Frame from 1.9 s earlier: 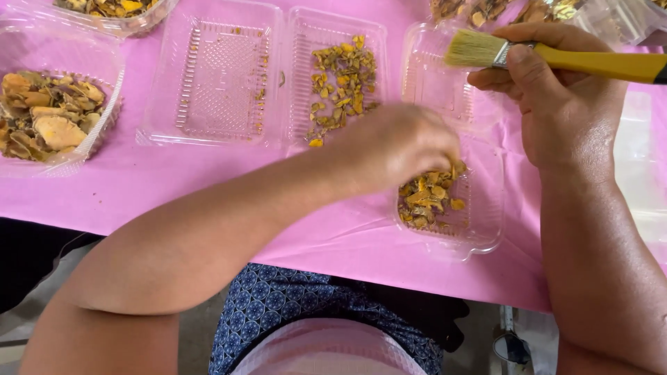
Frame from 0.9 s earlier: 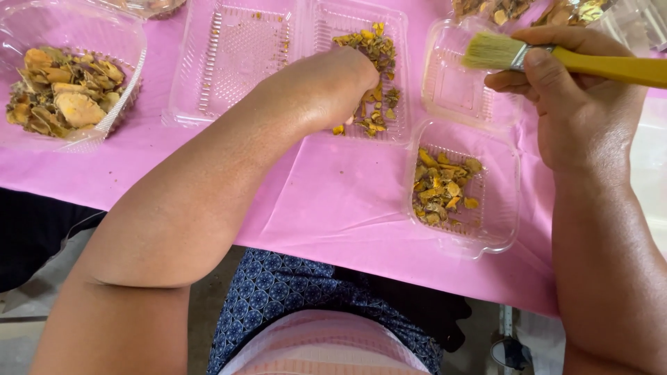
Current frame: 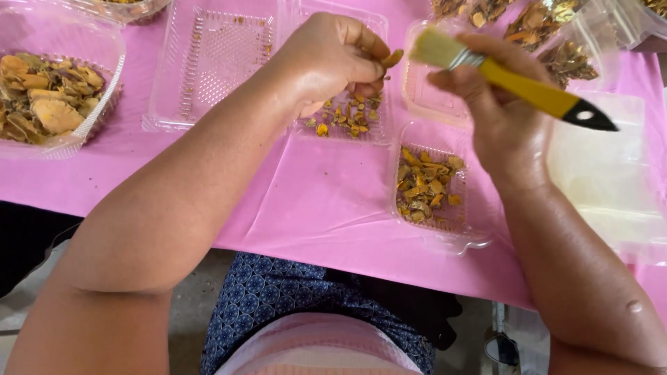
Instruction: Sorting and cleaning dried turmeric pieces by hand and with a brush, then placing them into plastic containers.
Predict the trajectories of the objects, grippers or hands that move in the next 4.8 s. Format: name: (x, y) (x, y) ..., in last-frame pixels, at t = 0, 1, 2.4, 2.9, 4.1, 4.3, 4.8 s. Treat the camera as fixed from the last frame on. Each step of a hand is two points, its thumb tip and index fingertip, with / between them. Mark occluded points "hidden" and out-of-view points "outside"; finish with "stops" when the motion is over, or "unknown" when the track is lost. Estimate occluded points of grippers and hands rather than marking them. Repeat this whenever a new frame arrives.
yellow-handled paintbrush: (513, 83) (536, 72) (561, 60) (555, 64) (481, 91) (502, 67) (520, 72)
left hand: (383, 75)/(389, 62) (387, 50)/(446, 30) (332, 80)/(333, 64) (310, 60)/(329, 69) (381, 43)/(379, 40) (385, 52)/(385, 44) (386, 52)/(385, 42)
right hand: (457, 69)/(462, 44) (469, 71)/(459, 65) (507, 49)/(500, 40) (498, 53)/(491, 45) (429, 95)/(420, 70) (453, 61)/(449, 41) (470, 69)/(459, 42)

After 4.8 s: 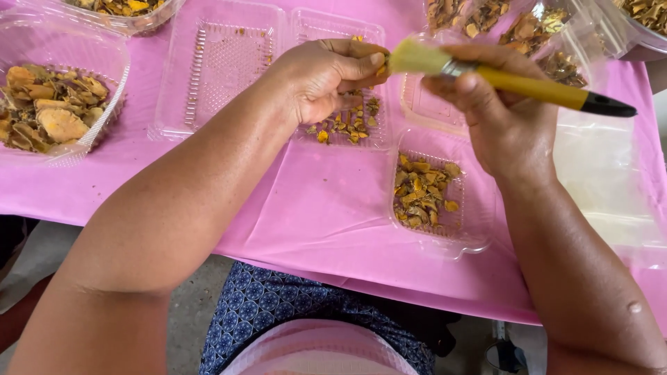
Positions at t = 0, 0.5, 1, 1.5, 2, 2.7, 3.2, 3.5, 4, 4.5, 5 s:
yellow-handled paintbrush: (511, 83) (504, 76) (499, 92) (537, 70) (544, 67) (548, 64) (543, 72) (519, 84) (508, 92) (548, 73) (534, 73)
dried turmeric piece: (386, 65) (387, 58) (385, 65) (399, 77) (454, 169) hidden hidden hidden hidden hidden hidden
thin dried turmeric slice: hidden hidden hidden hidden (321, 97) (333, 86) (341, 79) (345, 75) (381, 75) (393, 72) (411, 81)
left hand: (383, 63)/(381, 54) (381, 61)/(381, 51) (385, 68)/(384, 49) (396, 80)/(403, 64) (426, 193)/(450, 198) (308, 96)/(315, 102) (313, 85)/(330, 95) (342, 82)/(349, 81) (379, 87)/(381, 79) (391, 70)/(391, 73) (415, 70)/(408, 77)
right hand: (463, 81)/(452, 55) (457, 66)/(468, 43) (448, 91)/(448, 59) (482, 55)/(481, 46) (500, 51)/(491, 45) (506, 50)/(497, 40) (488, 61)/(482, 47) (463, 76)/(459, 62) (456, 87)/(451, 62) (508, 52)/(487, 48) (478, 66)/(478, 57)

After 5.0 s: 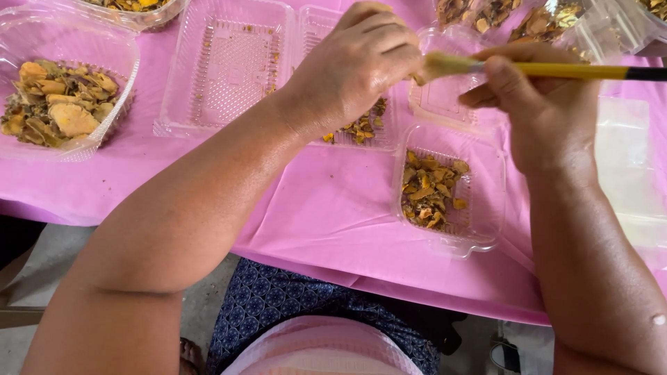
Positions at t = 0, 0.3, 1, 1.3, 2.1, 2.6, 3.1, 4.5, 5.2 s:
yellow-handled paintbrush: (544, 70) (565, 59) (557, 60) (551, 65) (510, 87) (526, 85) (535, 84) (615, 44) (601, 42)
dried turmeric piece: hidden hidden hidden hidden (393, 61) (393, 61) (405, 75) hidden hidden
left hand: (422, 66)/(415, 73) (433, 161)/(441, 156) (325, 113)/(342, 121) (321, 87)/(337, 92) (393, 66)/(398, 64) (392, 67)/(395, 65) (405, 82)/(409, 77) (377, 72)/(397, 68) (432, 147)/(447, 169)
right hand: (487, 62)/(486, 54) (516, 46)/(513, 43) (514, 48)/(505, 48) (509, 53)/(499, 52) (454, 83)/(458, 59) (472, 77)/(467, 51) (480, 73)/(478, 48) (565, 24)/(550, 19) (556, 21)/(542, 20)

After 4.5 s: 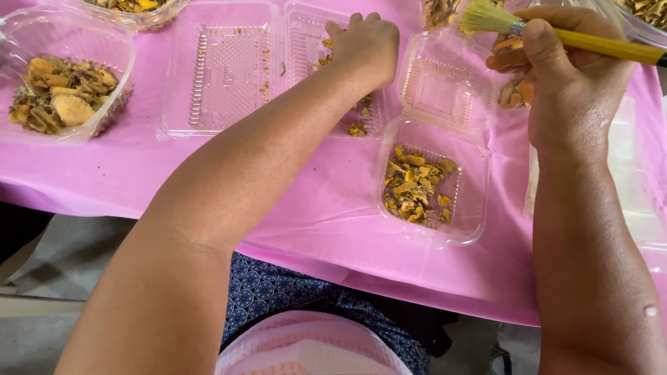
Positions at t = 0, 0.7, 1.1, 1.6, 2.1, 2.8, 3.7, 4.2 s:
yellow-handled paintbrush: (578, 40) (567, 38) (561, 41) (526, 59) (499, 83) (484, 80) (483, 96) (541, 59)
dried turmeric piece: hidden hidden hidden hidden (357, 70) (374, 66) (374, 61) hidden
left hand: (364, 72)/(384, 68) (412, 142)/(426, 163) (307, 102)/(325, 118) (307, 126)/(320, 131) (355, 83)/(352, 72) (371, 74)/(369, 59) (372, 64)/(370, 50) (438, 181)/(430, 169)
right hand: (530, 21)/(518, 17) (523, 18)/(512, 18) (517, 24)/(512, 25) (489, 47)/(480, 42) (444, 80)/(442, 64) (431, 75)/(434, 53) (421, 107)/(422, 75) (489, 51)/(485, 37)

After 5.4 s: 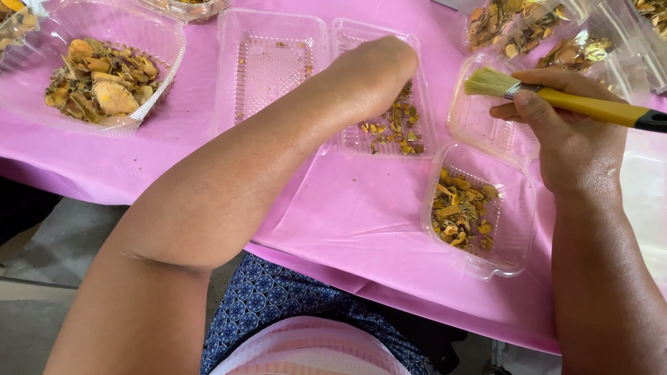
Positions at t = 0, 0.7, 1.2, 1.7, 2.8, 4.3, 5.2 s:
yellow-handled paintbrush: (578, 104) (552, 109) (578, 101) (561, 103) (538, 109) (600, 88) (596, 91)
ragged dried turmeric slice: hidden (435, 47) (443, 61) (444, 54) (441, 42) hidden hidden
left hand: (361, 95)/(383, 90) (435, 55)/(431, 48) (445, 69)/(447, 60) (443, 61)/(444, 51) (442, 49)/(448, 37) (346, 102)/(370, 107) (352, 143)/(344, 131)
right hand: (522, 91)/(520, 77) (506, 101)/(500, 82) (547, 89)/(532, 68) (515, 87)/(506, 77) (497, 97)/(483, 90) (556, 70)/(552, 68) (553, 73)/(546, 70)

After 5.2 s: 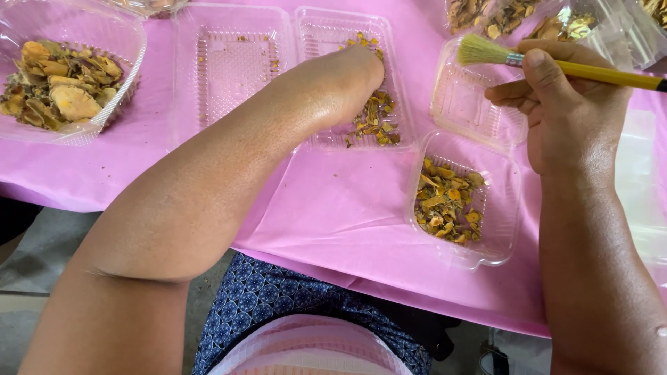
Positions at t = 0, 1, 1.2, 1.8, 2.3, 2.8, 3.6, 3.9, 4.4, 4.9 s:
yellow-handled paintbrush: (575, 70) (547, 69) (545, 77) (542, 78) (550, 79) (535, 82) (592, 60) (587, 59) (585, 62) (579, 65)
dried turmeric piece: hidden (420, 59) (418, 50) (413, 45) (409, 40) (410, 47) hidden hidden hidden hidden
left hand: (334, 135)/(327, 123) (416, 57)/(422, 31) (412, 47)/(418, 25) (422, 62)/(432, 18) (408, 50)/(422, 12) (409, 61)/(415, 60) (450, 153)/(499, 151) (375, 125)/(374, 130) (356, 101)/(362, 83) (334, 72)/(354, 86)
right hand: (531, 52)/(525, 50) (525, 50)/(495, 63) (508, 57)/(499, 67) (505, 66)/(483, 76) (517, 65)/(504, 76) (489, 70)/(484, 71) (565, 39)/(565, 45) (559, 38)/(552, 41) (553, 39)/(554, 32) (543, 44)/(541, 51)

